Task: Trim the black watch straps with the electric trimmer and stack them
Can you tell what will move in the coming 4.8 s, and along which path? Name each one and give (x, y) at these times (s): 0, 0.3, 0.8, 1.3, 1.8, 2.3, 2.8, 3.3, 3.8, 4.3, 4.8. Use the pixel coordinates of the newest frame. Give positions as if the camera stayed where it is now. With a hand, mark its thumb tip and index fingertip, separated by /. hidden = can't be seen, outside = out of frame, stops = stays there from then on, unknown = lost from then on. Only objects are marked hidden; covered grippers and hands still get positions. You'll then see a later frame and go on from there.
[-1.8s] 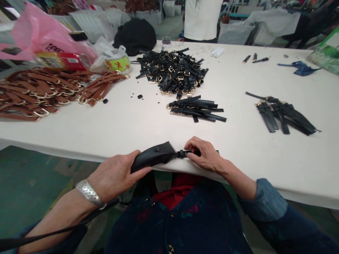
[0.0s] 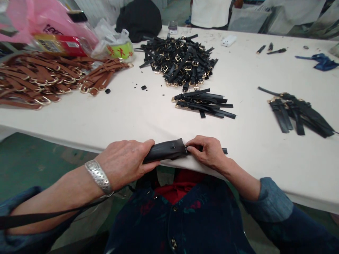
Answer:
black electric trimmer: (163, 151) (162, 151) (156, 150) (166, 148) (165, 146) (178, 145) (176, 142) (181, 143) (165, 141) (172, 137) (175, 140)
left hand: (157, 163)/(147, 155) (155, 161)/(146, 155) (153, 159)/(144, 154) (163, 158)/(152, 152) (161, 156)/(150, 149) (175, 154)/(167, 145) (172, 152)/(161, 144) (179, 152)/(169, 142) (162, 150)/(152, 143) (169, 146)/(159, 141) (171, 151)/(161, 144)
right hand: (189, 149)/(186, 148) (191, 149)/(187, 149) (192, 149)/(189, 150) (198, 141)/(196, 146) (202, 151)/(198, 149) (204, 149)/(199, 150) stops

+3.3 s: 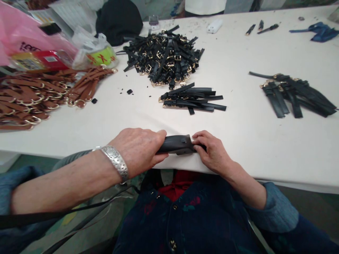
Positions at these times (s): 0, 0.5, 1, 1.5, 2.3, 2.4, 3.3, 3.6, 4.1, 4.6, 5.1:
black electric trimmer: (169, 145) (153, 144) (160, 140) (164, 142) (155, 147) (154, 148) (155, 148) (154, 149) (132, 147) (138, 149) (142, 150)
left hand: (167, 154)/(158, 145) (149, 156)/(140, 149) (157, 150)/(149, 146) (160, 154)/(151, 148) (152, 160)/(144, 155) (152, 160)/(144, 155) (151, 160)/(145, 154) (150, 161)/(144, 156) (130, 158)/(124, 156) (134, 161)/(130, 159) (139, 161)/(131, 159)
right hand: (198, 147)/(192, 148) (197, 147)/(193, 149) (198, 148)/(193, 149) (198, 149)/(193, 148) (192, 151)/(190, 148) (193, 152)/(193, 148) (187, 153)/(186, 150) (196, 145)/(194, 140) (245, 83)/(247, 73) unknown

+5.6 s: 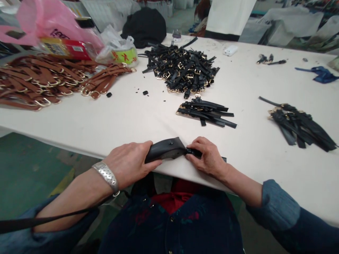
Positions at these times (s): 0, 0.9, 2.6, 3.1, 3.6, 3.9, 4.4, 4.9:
black electric trimmer: (163, 150) (164, 153) hidden hidden (181, 153) (168, 145) (159, 148) (167, 153)
right hand: (189, 156)/(187, 151) (201, 160)/(198, 155) unknown

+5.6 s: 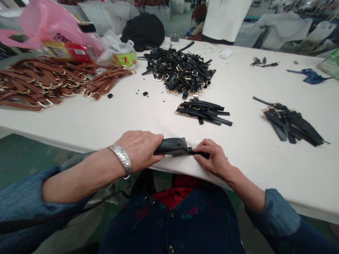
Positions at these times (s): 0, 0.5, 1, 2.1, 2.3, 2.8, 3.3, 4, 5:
black electric trimmer: (167, 147) (165, 148) (166, 145) (167, 143) (180, 156) (183, 147) (179, 149) (178, 137) (167, 146)
black watch strap with gold buckle: (201, 154) (201, 154) (201, 154) (205, 155) (206, 155) (208, 155) (208, 156) (207, 155) (204, 154)
left hand: (164, 155)/(155, 148) (161, 157)/(152, 150) (163, 154)/(154, 148) (163, 154)/(152, 146) (172, 162)/(166, 156) (179, 154)/(173, 146) (174, 157)/(169, 148) (174, 146)/(163, 139) (164, 155)/(155, 151)
right hand: (197, 155)/(192, 152) (195, 154)/(194, 156) (196, 154)/(192, 151) (201, 158)/(199, 153) (203, 159)/(200, 153) (205, 158)/(201, 152) (205, 159)/(201, 155) (205, 158)/(202, 155) (203, 159)/(200, 155)

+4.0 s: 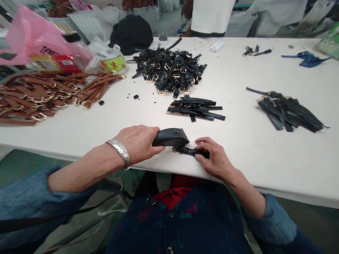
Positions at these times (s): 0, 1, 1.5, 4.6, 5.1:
black electric trimmer: (168, 138) (157, 148) (160, 146) hidden hidden
left hand: (164, 148)/(154, 141) (155, 158)/(146, 154) (156, 156)/(149, 152) unknown
right hand: (199, 156)/(195, 153) (196, 157)/(193, 153) (192, 155)/(192, 152) unknown

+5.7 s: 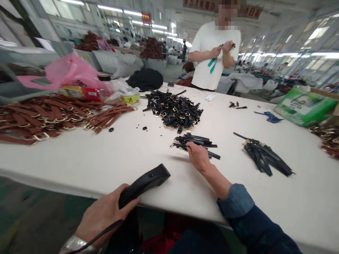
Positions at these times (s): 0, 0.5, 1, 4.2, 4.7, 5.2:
black electric trimmer: (143, 186) (139, 183) (146, 188) hidden (155, 176) (168, 180)
black watch strap with gold buckle: (188, 147) (184, 179) (188, 182) (186, 181) (193, 183) (195, 183)
left hand: (138, 196)/(132, 193) (134, 196)/(124, 191) (139, 200)/(129, 196) unknown
right hand: (181, 155)/(182, 150) (182, 184)/(180, 176) (185, 186)/(183, 181) (186, 190)/(185, 183) (191, 187)/(188, 183) (191, 187)/(189, 182)

